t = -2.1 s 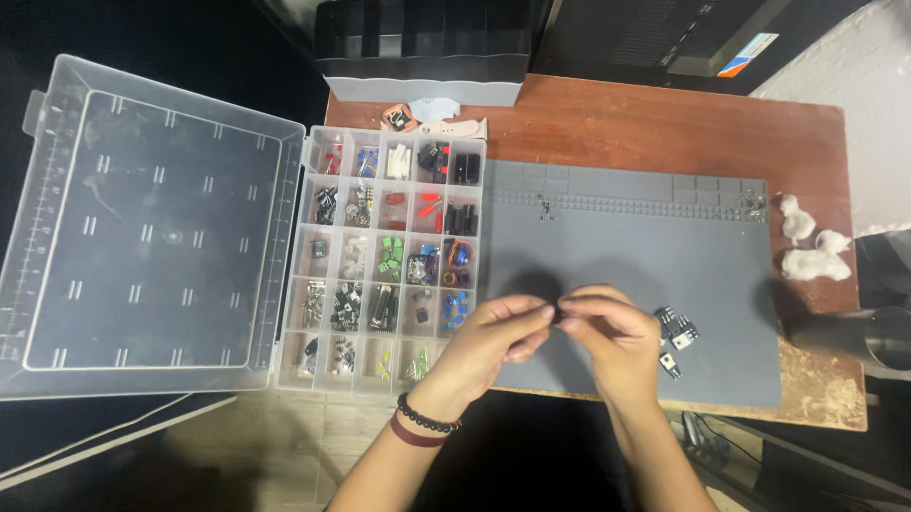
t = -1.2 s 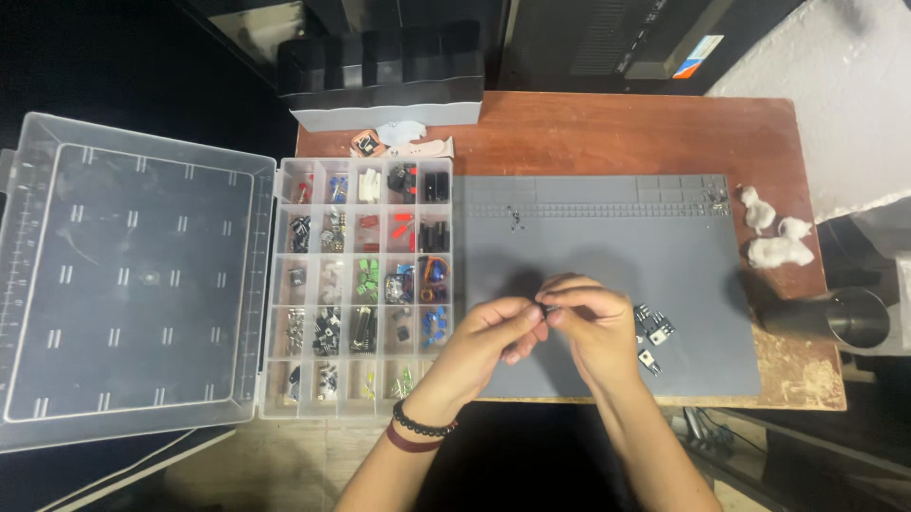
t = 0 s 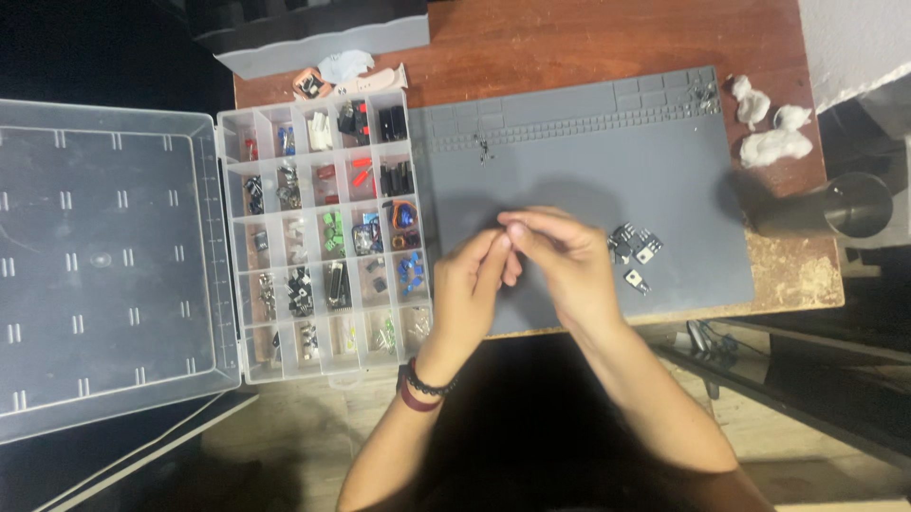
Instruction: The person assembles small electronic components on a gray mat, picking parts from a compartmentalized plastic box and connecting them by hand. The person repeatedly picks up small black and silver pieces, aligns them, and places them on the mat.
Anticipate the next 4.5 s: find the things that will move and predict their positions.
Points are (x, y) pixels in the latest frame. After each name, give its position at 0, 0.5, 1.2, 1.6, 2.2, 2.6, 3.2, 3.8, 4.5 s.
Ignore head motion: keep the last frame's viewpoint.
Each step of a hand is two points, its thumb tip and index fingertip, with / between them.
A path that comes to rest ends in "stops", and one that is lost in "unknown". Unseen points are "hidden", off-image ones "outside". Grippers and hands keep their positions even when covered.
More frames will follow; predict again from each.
black three-legged transistor: (508, 232) (511, 239) (514, 249) (524, 241) (526, 239) (520, 237) (517, 231) (517, 234) (521, 238)
left hand: (506, 234)/(520, 258) (503, 239)/(517, 260) (504, 236)/(507, 245) (523, 242)/(517, 261) (520, 241)/(518, 251) (514, 238)/(515, 250) (511, 235)/(509, 230) (510, 234)/(507, 231) (517, 239)/(516, 234)
right hand: (506, 228)/(500, 217) (504, 236)/(493, 239) (529, 244)/(510, 263) (534, 235)/(525, 264) (536, 224)/(533, 261) (530, 226)/(526, 252) (527, 229)/(516, 242) (523, 236)/(515, 243) (531, 238)/(517, 249)

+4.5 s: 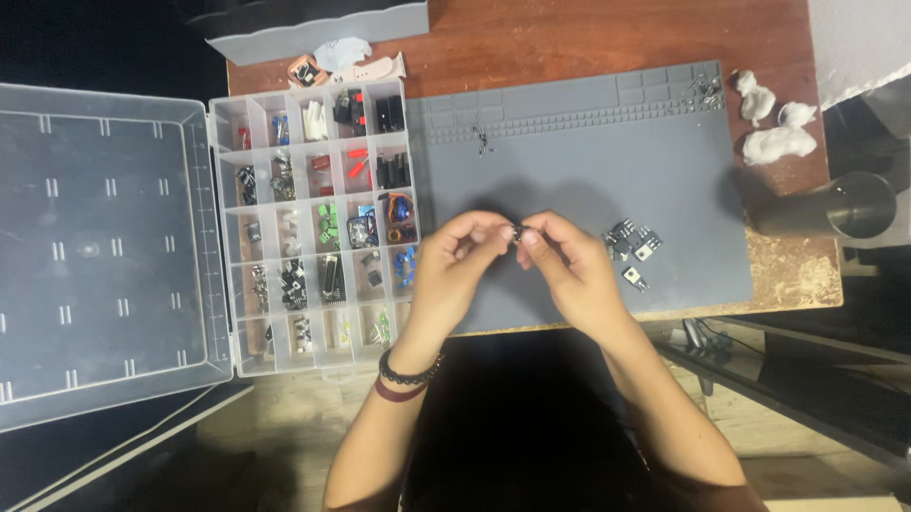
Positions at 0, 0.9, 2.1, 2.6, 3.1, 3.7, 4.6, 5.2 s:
black three-legged transistor: (517, 232) (461, 261) hidden hidden hidden hidden hidden hidden
black three-legged transistor: hidden hidden (624, 241) (627, 231) (545, 243) (503, 251) hidden hidden
left hand: (513, 232)/(512, 227) (453, 275)/(456, 270) (457, 254)/(455, 244) (529, 269)/(531, 255) (517, 267)/(530, 246) (501, 260)/(499, 253) (318, 326)/(312, 308) (215, 339)/(218, 342)
right hand: (527, 231)/(513, 243) (523, 260)/(512, 251) (614, 250)/(621, 226) (632, 239)/(636, 224) (553, 244)/(546, 251) (510, 245)/(504, 262) (597, 233)/(601, 236) (625, 238)/(627, 226)

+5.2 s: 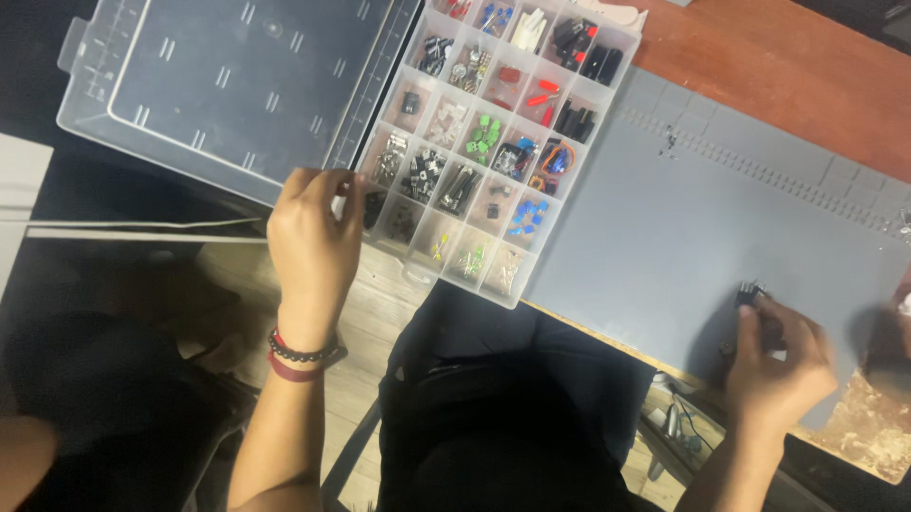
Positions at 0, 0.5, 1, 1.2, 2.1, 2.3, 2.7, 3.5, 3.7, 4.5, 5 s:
black three-legged transistor: (749, 296) (751, 288) (710, 236) (702, 235) (699, 253) (671, 264) (655, 289) hidden hidden hidden hidden
black three-legged transistor: hidden hidden hidden hidden hidden hidden hidden (753, 309) (759, 299) (717, 248) (705, 245)
left hand: (355, 180)/(353, 184) (665, 218)/(670, 213) (702, 239)/(704, 224) (689, 234)/(689, 229) (687, 236)/(679, 244) (663, 240)/(646, 269) (651, 296)/(660, 275) (375, 193)/(366, 179) (493, 178)/(484, 170) (721, 238)/(719, 242) (700, 232)/(688, 242)
right hand: (753, 309)/(766, 300) (764, 287)/(799, 283) (721, 231)/(746, 222) (721, 234)/(740, 225) (717, 261)/(729, 238) (694, 275)/(697, 253) (666, 286)/(658, 284) (739, 305)/(753, 293) (759, 305)/(771, 299) (714, 252)/(742, 257) (709, 251)/(717, 237)

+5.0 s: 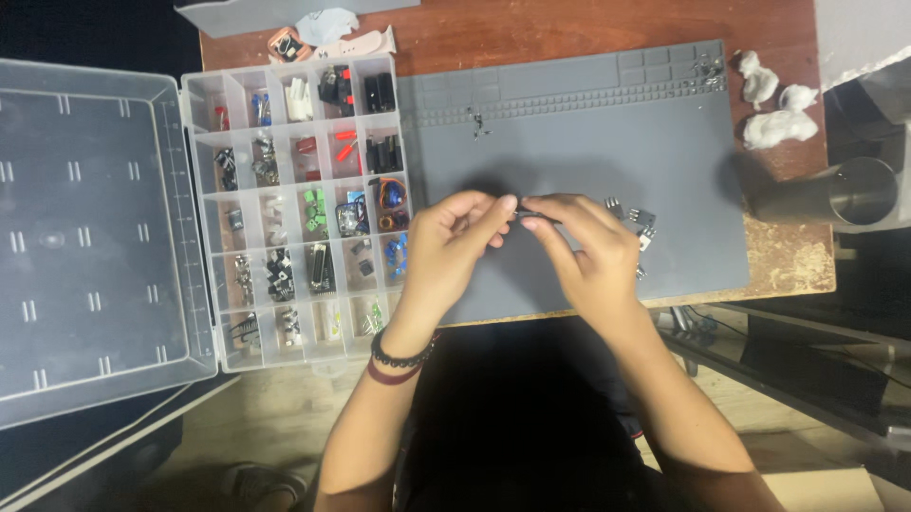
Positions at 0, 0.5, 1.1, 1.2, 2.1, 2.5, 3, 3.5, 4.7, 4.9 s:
black three-legged transistor: (522, 210) (514, 220) (513, 229) (518, 232) (498, 263) (378, 259) hidden hidden hidden hidden
black three-legged transistor: (615, 209) (615, 209) (615, 209) (615, 209) (615, 209) (615, 209) (614, 202) (614, 195) (505, 216) (511, 213)
left hand: (512, 203)/(513, 213) (511, 217)/(516, 206) (506, 223)/(505, 217) (508, 225)/(514, 213) (501, 274)/(501, 249) (373, 280)/(372, 259) (239, 347)/(233, 335) (240, 331)/(228, 326) (491, 208)/(500, 210) (492, 212)/(502, 208)
right hand: (525, 216)/(523, 202) (529, 217)/(502, 234) (516, 239)/(501, 230) (530, 234)/(507, 235) (501, 270)/(488, 291) (536, 241)/(532, 221) (611, 228)/(601, 208) (627, 217)/(609, 199) (519, 214)/(500, 216) (528, 206)/(508, 216)

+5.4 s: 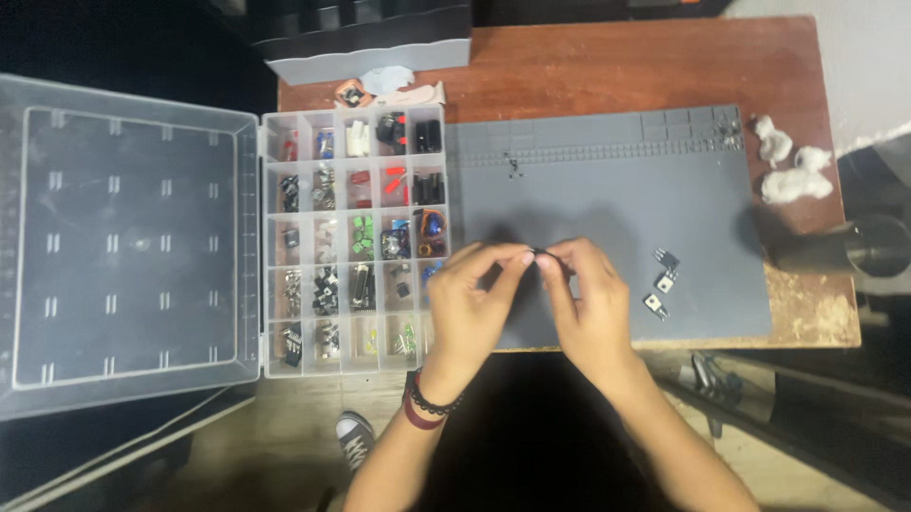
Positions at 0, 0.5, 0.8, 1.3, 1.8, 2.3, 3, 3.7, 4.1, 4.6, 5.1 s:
black three-legged transistor: (537, 252) (540, 267) (439, 294) hidden hidden hidden hidden hidden hidden hidden hidden
black three-legged transistor: (668, 259) (668, 259) (668, 259) (668, 259) (664, 252) (552, 246) (537, 253) (402, 279) hidden hidden hidden
black three-legged transistor: (665, 282) (665, 282) (665, 282) (665, 282) (665, 282) (665, 282) hidden hidden (666, 278) (663, 278) (639, 252)
left hand: (532, 254)/(532, 249) (534, 267)/(538, 264) (444, 298)/(437, 295) (277, 350)/(276, 343) (276, 331)/(275, 326) (530, 266)/(554, 255) (517, 249)/(519, 241) (397, 293)/(385, 280) (251, 365)/(243, 356) (280, 357)/(279, 349) (270, 322)/(268, 326)
right hand: (540, 257)/(543, 261) (543, 268)/(540, 277) (585, 254)/(595, 251) (653, 268)/(652, 255) (662, 258)/(670, 258) (551, 262)/(549, 248) (545, 257)/(546, 245) (626, 273)/(626, 253) (654, 289)/(662, 272) (650, 290)/(653, 275) (630, 261)/(637, 248)

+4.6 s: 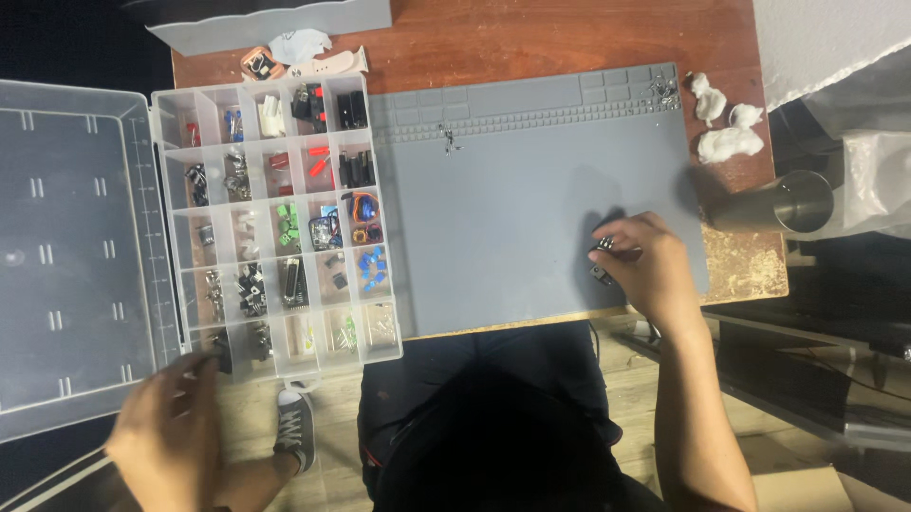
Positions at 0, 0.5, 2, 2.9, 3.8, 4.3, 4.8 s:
black three-legged transistor: (605, 245) (580, 220) (468, 238) (494, 256) (474, 272) (306, 310) hidden
black three-legged transistor: (599, 273) (599, 273) (599, 273) (599, 273) (599, 273) (599, 273) (558, 246)
left hand: (206, 363)/(204, 355) (186, 328)/(185, 332) (475, 241)/(474, 231) (502, 272)/(498, 236) (474, 285)/(489, 266) (330, 327)/(321, 291) (216, 363)/(204, 359)
right hand: (594, 257)/(596, 242) (570, 230)/(578, 216) (486, 249)/(480, 276) (506, 245)/(477, 248) (464, 270)/(473, 238) (541, 281)/(545, 259) (595, 286)/(587, 273)

